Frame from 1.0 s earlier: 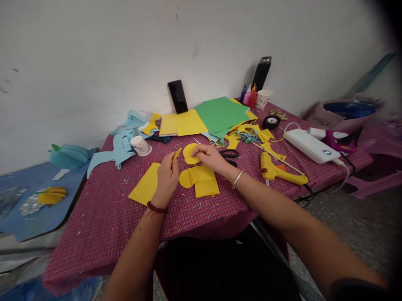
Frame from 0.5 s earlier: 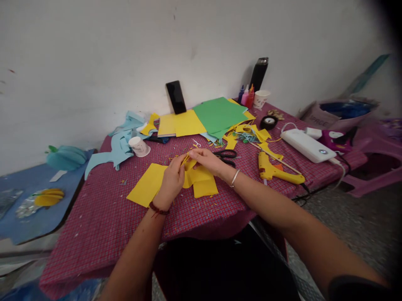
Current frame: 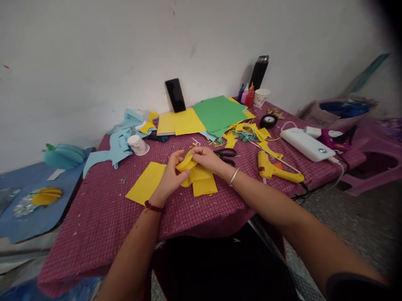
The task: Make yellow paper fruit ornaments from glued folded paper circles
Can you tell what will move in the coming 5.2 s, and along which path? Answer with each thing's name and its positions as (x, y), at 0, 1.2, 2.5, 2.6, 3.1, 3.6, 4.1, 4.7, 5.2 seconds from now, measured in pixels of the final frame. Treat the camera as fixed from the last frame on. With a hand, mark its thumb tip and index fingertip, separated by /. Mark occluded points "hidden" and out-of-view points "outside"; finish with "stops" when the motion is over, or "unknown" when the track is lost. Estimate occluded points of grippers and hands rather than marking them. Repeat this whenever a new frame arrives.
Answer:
stack of yellow paper circles: (186, 164) (179, 155) (179, 160) (179, 160) (184, 160) (184, 155) (189, 163) (186, 163) (184, 164)
left hand: (189, 170)/(186, 154) (171, 159)/(169, 155) (179, 160)/(176, 163) (180, 161)/(177, 163) (161, 151)/(176, 155) (185, 162)/(184, 163) (182, 160)/(187, 169) (185, 160)/(189, 171) (191, 164)/(190, 172)
right hand: (192, 159)/(191, 161) (191, 156)/(188, 144) (188, 157)/(184, 159) (186, 156)/(186, 160) (186, 155)/(193, 158) (187, 152)/(193, 155) (187, 153)/(193, 159) (186, 155)/(193, 160) (185, 158)/(186, 159)

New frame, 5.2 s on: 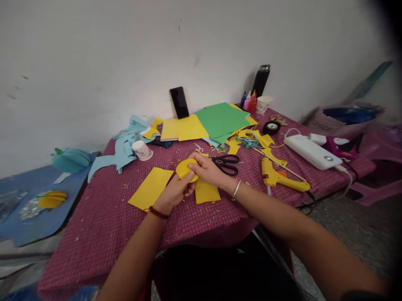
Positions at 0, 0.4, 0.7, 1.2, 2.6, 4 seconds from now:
stack of yellow paper circles: (187, 171) (188, 169) (188, 169) (198, 149) (183, 169) (183, 166)
yellow paper circle: (187, 185) (187, 185) (187, 185) (187, 185) (176, 172) hidden
left hand: (194, 171)/(193, 178) (186, 169)/(181, 167) (186, 170)/(181, 167) (173, 168)/(172, 166) (182, 168)/(179, 166) (178, 168)/(175, 168)
right hand: (188, 165)/(189, 165) (188, 167)/(188, 164) (192, 168)/(189, 165) (198, 147)/(202, 149) (190, 164)/(193, 165) (193, 162)/(189, 165)

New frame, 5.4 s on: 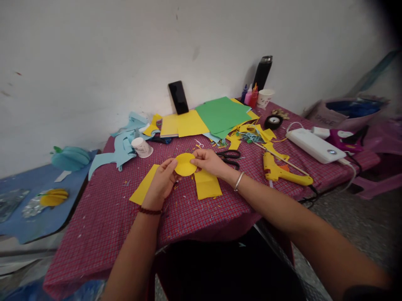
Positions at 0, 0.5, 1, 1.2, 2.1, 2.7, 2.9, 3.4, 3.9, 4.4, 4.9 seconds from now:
stack of yellow paper circles: (185, 164) (182, 166) (185, 167) (184, 167) (187, 167) (188, 168) (188, 165) (185, 168) (186, 166) (187, 172) (187, 165)
left hand: (179, 162)/(182, 161) (187, 165)/(185, 167) (191, 165)/(190, 163) (191, 165)/(189, 161) (191, 166)/(191, 165) (185, 169)/(188, 167) (184, 168)/(185, 160) (180, 167)/(181, 163) (181, 167)/(179, 165) (187, 167)/(184, 172) (184, 165)/(183, 169)

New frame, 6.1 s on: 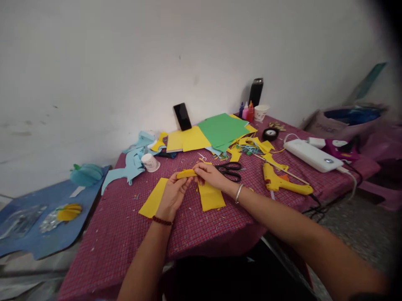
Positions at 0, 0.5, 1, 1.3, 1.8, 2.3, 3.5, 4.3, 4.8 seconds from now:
stack of yellow paper circles: (186, 174) (186, 175) (190, 175) (187, 178) (187, 178) (190, 176) (191, 177) (189, 179) (175, 178)
black-handled scissors: (226, 169) (226, 169) (226, 169) (226, 169) (226, 169) (226, 169) (226, 169) (226, 169) (217, 170)
left hand: (188, 178)/(184, 174) (189, 180)/(186, 173) (181, 174)/(184, 172) (188, 177)/(187, 174) (188, 176)/(188, 176) (192, 178)/(189, 174) (176, 167)/(191, 178) (195, 180)/(193, 178) (178, 175)/(178, 174)
right hand: (193, 169)/(194, 174) (192, 176)/(193, 174) (194, 173)/(196, 173) (192, 180)/(191, 175) (191, 178)/(197, 179) (190, 178)/(195, 180) (192, 176)/(197, 176) (189, 177)/(195, 178) (229, 171)/(222, 169)

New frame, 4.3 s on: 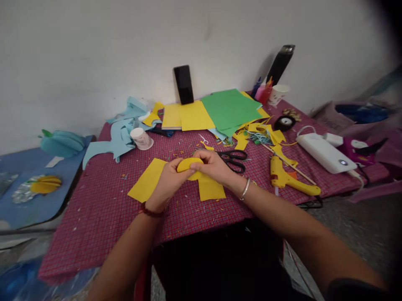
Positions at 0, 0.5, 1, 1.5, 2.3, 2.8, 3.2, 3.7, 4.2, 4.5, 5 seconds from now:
stack of yellow paper circles: (190, 166) (173, 163) (176, 166) (199, 179) (206, 191) (206, 184) (209, 194) (213, 205) (211, 202) (206, 187) (186, 163)
black-handled scissors: (229, 157) (220, 156) (228, 149) (222, 164) (230, 164) stops
left hand: (197, 168)/(193, 165) (177, 161)/(176, 158) (180, 166)/(182, 161) (192, 181)/(207, 175) (212, 192)/(209, 186) (197, 187)/(199, 194) (203, 194)/(203, 202) (201, 216)/(212, 217) (210, 202)/(206, 195) (212, 183)/(206, 180) (189, 160)/(182, 155)
right hand: (190, 165)/(197, 166) (233, 160)/(225, 157) (235, 158)/(225, 145) (221, 175)/(216, 175) (217, 189)/(216, 180) (211, 179)/(212, 182) (211, 188)/(212, 188) (216, 202)/(212, 206) (212, 205)/(211, 204) (215, 186)/(216, 186) (239, 165)/(232, 162)

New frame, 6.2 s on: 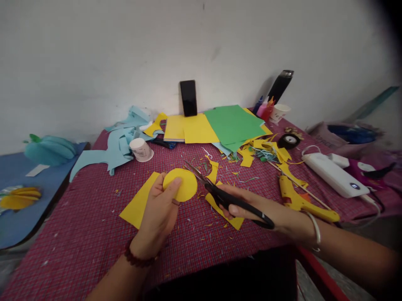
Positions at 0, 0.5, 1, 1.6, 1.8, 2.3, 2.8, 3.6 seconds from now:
stack of yellow paper circles: (181, 185) (179, 186) (180, 187) (181, 187) (181, 188) (183, 189) (183, 190) (196, 199)
black-handled scissors: (217, 191) (213, 196) (214, 195) (217, 196) (218, 195) (221, 197) (220, 197) (242, 176)
left hand: (182, 177)/(176, 174) (183, 178)/(176, 178) (184, 178)/(178, 179) (185, 179)/(177, 179) (185, 179)/(178, 179) (188, 182)/(181, 182) (188, 182)/(180, 182) (199, 192)/(198, 186)
right hand: (225, 213)/(208, 191) (212, 214)/(201, 193) (213, 213)/(203, 195) (217, 210)/(205, 197) (220, 212)/(208, 197) (225, 213)/(210, 198) (222, 215)/(210, 199) (252, 184)/(243, 176)

